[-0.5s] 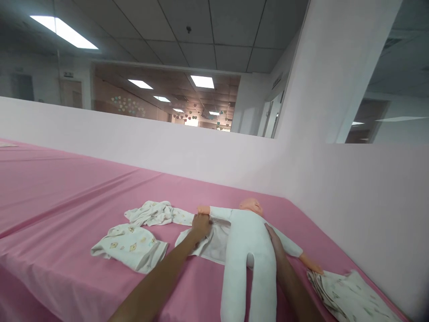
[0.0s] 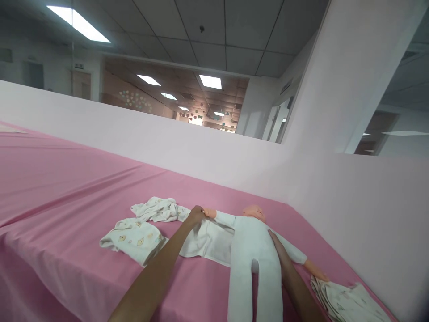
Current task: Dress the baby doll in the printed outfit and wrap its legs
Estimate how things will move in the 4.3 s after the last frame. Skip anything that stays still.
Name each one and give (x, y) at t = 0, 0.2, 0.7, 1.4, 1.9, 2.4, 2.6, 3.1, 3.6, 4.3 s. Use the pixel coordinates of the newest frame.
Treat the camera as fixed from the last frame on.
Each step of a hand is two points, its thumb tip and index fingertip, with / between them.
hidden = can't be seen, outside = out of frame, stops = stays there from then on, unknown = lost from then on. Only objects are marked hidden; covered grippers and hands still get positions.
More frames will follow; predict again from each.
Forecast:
white printed baby shirt: (213, 241) (211, 241) (212, 242) (213, 241) (220, 239) (222, 244) (221, 243) (217, 238) (215, 242) (219, 238)
left hand: (205, 215)/(204, 216) (203, 214)/(203, 212) (203, 208)/(202, 211) (213, 204)/(217, 204) (215, 220)/(215, 215) (220, 223)/(220, 219) (218, 221)/(218, 217) (196, 224)/(197, 227) (197, 215)/(202, 212) (201, 215)/(204, 220)

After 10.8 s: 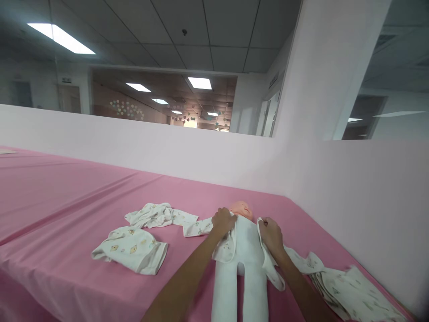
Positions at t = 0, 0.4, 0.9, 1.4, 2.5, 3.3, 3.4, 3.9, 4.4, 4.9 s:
left hand: (235, 215)/(228, 214) (232, 214)/(232, 214) (231, 214)/(234, 213) (231, 213)/(232, 215) (235, 215)/(238, 216) (237, 215)/(236, 215) (237, 215)/(236, 215) (237, 215)/(236, 216) (237, 216)/(237, 218) (235, 215)/(237, 213)
right hand: (261, 219)/(259, 225) (245, 209)/(242, 213) (247, 213)/(243, 213) (245, 212)/(242, 212) (244, 213)/(240, 213) (241, 213)/(240, 212) (241, 214)/(240, 212) (240, 213)/(240, 212) (239, 216)/(237, 215) (238, 218)/(234, 216)

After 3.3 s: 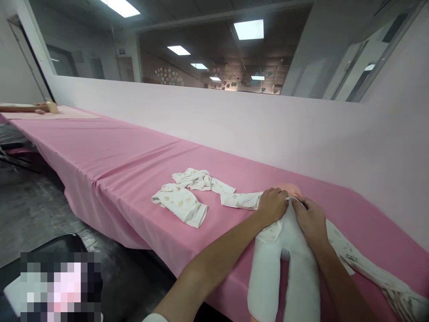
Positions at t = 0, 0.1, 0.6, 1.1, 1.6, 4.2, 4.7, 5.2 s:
white printed baby shirt: (276, 225) (277, 226) (276, 227) (277, 226) (276, 226) (278, 219) (277, 219) (285, 209)
right hand: (294, 198)/(291, 196) (294, 199)/(291, 197) (293, 198)/(291, 196) (290, 200)/(286, 198) (289, 203)/(282, 199) (297, 205)/(291, 207) (297, 206)/(292, 207) (307, 221)/(300, 219)

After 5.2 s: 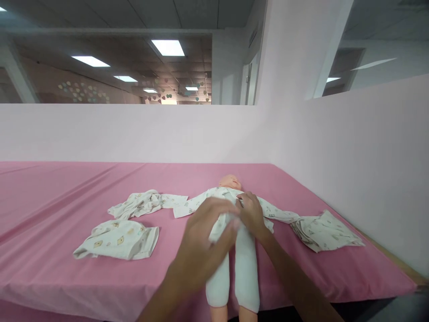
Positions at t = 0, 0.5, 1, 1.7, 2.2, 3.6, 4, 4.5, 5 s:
white printed baby shirt: (225, 197) (224, 210) (225, 209) (227, 209) (228, 209) (227, 209) (227, 209) (227, 207) (231, 198)
right hand: (239, 200)/(236, 199) (237, 189)/(234, 191) (236, 194)/(232, 194) (232, 194)/(229, 193) (231, 194)/(229, 195) (231, 193)/(229, 192) (231, 194)/(229, 190) (233, 201)/(233, 199) (246, 214)/(244, 214)

